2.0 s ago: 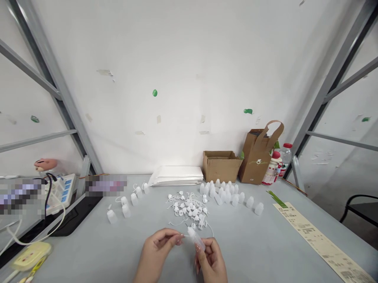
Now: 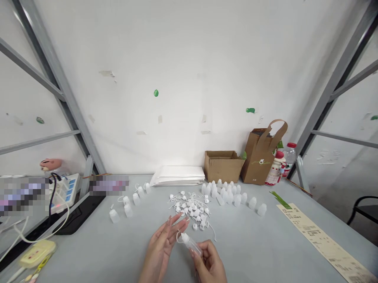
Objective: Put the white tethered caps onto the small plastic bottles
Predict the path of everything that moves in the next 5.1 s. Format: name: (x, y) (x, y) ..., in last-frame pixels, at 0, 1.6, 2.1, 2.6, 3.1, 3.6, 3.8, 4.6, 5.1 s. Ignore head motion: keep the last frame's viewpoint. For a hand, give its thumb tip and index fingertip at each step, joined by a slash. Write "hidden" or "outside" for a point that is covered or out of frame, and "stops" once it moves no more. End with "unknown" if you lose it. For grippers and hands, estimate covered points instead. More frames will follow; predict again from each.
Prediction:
small translucent plastic bottle: (194, 247) (111, 228) stops
white tethered cap: (185, 237) (109, 223) stops
small translucent plastic bottle: (237, 200) (237, 200) (237, 200) (236, 210) (236, 224) (221, 238) (210, 238) (206, 244) (206, 246)
white tethered cap: hidden hidden hidden hidden (201, 220) (200, 216) (204, 223) (203, 233) (201, 235)
right hand: (193, 248)/(193, 255) (199, 242)/(194, 238) (242, 202)/(244, 197) (239, 205)/(238, 207) (234, 222)/(232, 218) (218, 238)/(214, 230) (205, 244)/(202, 238) (202, 248)/(200, 242) (202, 248)/(201, 241)

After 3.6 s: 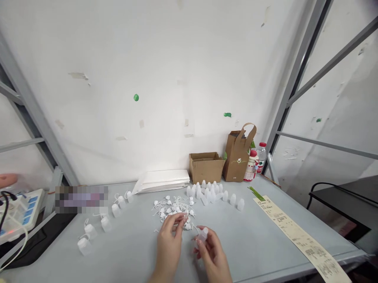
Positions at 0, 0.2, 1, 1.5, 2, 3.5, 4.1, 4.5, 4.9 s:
small translucent plastic bottle: (202, 237) (192, 239) (188, 246) (189, 247) (189, 248) (193, 244) (192, 248) stops
white tethered cap: (184, 219) (187, 225) (186, 236) (185, 238) (184, 238) (191, 234) (190, 238) stops
left hand: (184, 220)/(186, 217) (186, 228)/(185, 222) (185, 236)/(188, 231) (186, 236)/(189, 235) (185, 237)/(189, 235) (188, 235)/(190, 231) (189, 244)/(191, 238) (191, 243)/(192, 239) (195, 240)/(196, 240)
right hand: (201, 238)/(197, 231) (189, 246)/(186, 241) (185, 250)/(184, 245) (185, 251)/(185, 245) (187, 252)/(186, 243) (189, 247)/(190, 248) (189, 249)/(191, 254) (189, 250)/(190, 257) (188, 250)/(188, 249)

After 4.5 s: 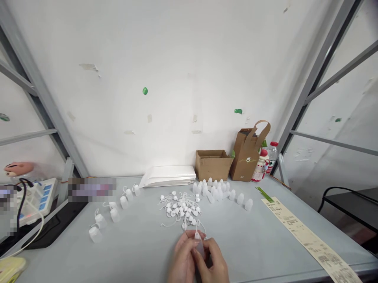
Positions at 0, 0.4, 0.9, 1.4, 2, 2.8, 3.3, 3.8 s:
white tethered cap: (197, 235) (197, 235) (196, 235) (197, 235) (192, 225) (171, 209) hidden hidden
left hand: (199, 240)/(200, 236) (204, 238)/(204, 237) (200, 237)/(204, 231) (196, 239)/(202, 229) (185, 226)/(191, 221) (173, 215)/(176, 213) (168, 215)/(173, 208) (172, 209)/(172, 209)
right hand: (196, 246)/(197, 253) (196, 246)/(195, 245) (195, 246)/(194, 245) (194, 246)/(195, 243) (195, 247)/(193, 245) (193, 249)/(193, 248) unknown

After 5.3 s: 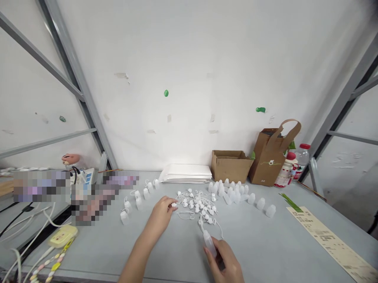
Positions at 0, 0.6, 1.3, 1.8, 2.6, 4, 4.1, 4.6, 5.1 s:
small translucent plastic bottle: (210, 243) (203, 241) (203, 241) (201, 247) (205, 244) (206, 239) (205, 240) (206, 240) (209, 237)
white tethered cap: (174, 205) (196, 227) (196, 230) (197, 239) (199, 235) (199, 232) (199, 233) (200, 232) (201, 228)
left hand: (175, 205)/(180, 202) (195, 222)/(198, 223) (198, 227)/(199, 224) (198, 231)/(200, 232) (202, 231)/(204, 231) (199, 227)/(200, 230) (198, 227)/(199, 231) (199, 228)/(204, 226) (202, 243)/(203, 255)
right hand: (208, 249)/(206, 240) (199, 245)/(200, 245) (201, 244)/(198, 241) (205, 246)/(194, 250) (210, 238)/(202, 252) (205, 243)/(203, 238) (205, 244)/(203, 239) (209, 240)/(203, 249) (210, 240)/(207, 239)

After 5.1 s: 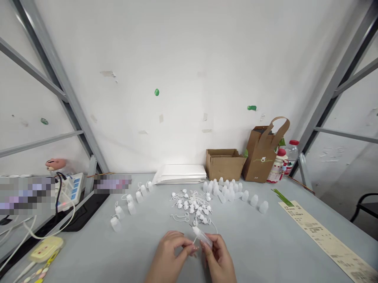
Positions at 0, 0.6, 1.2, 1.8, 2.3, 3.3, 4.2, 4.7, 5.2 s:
small translucent plastic bottle: (203, 238) (199, 245) (200, 244) (199, 244) (199, 242) (145, 204) stops
white tethered cap: (196, 230) (190, 238) (191, 237) (190, 236) (191, 233) (144, 198) stops
small translucent plastic bottle: hidden hidden (232, 196) (232, 196) (232, 196) (232, 196) (232, 196) (233, 197) (223, 218)
left hand: (196, 245)/(198, 257) (182, 225)/(184, 218) (183, 226)/(186, 219) (186, 225)/(189, 221) (182, 222)/(193, 221) (148, 200)/(149, 197) (182, 236)/(181, 226) (183, 241)/(184, 230) (185, 242)/(187, 231)
right hand: (205, 241)/(202, 240) (198, 248)/(197, 247) (198, 248)/(196, 247) (198, 249)/(196, 248) (199, 247)/(196, 246) (197, 247)/(196, 234) (226, 216)/(225, 209) (232, 196)/(234, 193) (219, 217)/(222, 216)

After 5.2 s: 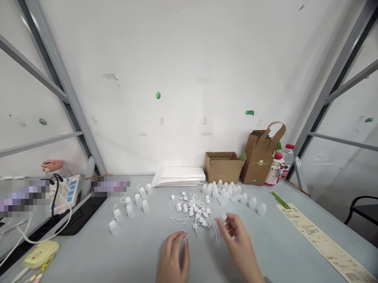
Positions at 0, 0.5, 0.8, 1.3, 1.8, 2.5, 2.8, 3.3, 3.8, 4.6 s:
small translucent plastic bottle: (223, 220) (205, 244) (204, 241) (200, 244) (200, 246) (201, 249) stops
white tethered cap: hidden (179, 207) (178, 207) (194, 237) (195, 238) (197, 242) (196, 241) (198, 240) stops
left hand: (185, 245)/(186, 234) (188, 217)/(186, 217) (183, 214)/(186, 216) (195, 236)/(195, 236) (195, 240)/(196, 238) (198, 241)/(199, 235) (199, 242)/(201, 238) (201, 240)/(203, 236) (200, 242)/(204, 234) (198, 247)/(204, 233)
right hand: (219, 219)/(221, 219) (203, 248)/(203, 243) (203, 249)/(203, 239) (199, 251)/(197, 244) (196, 252)/(197, 243) (197, 253)/(195, 244) (198, 252)/(196, 245) (197, 251)/(197, 254) (198, 251)/(197, 257) (197, 252)/(196, 254)

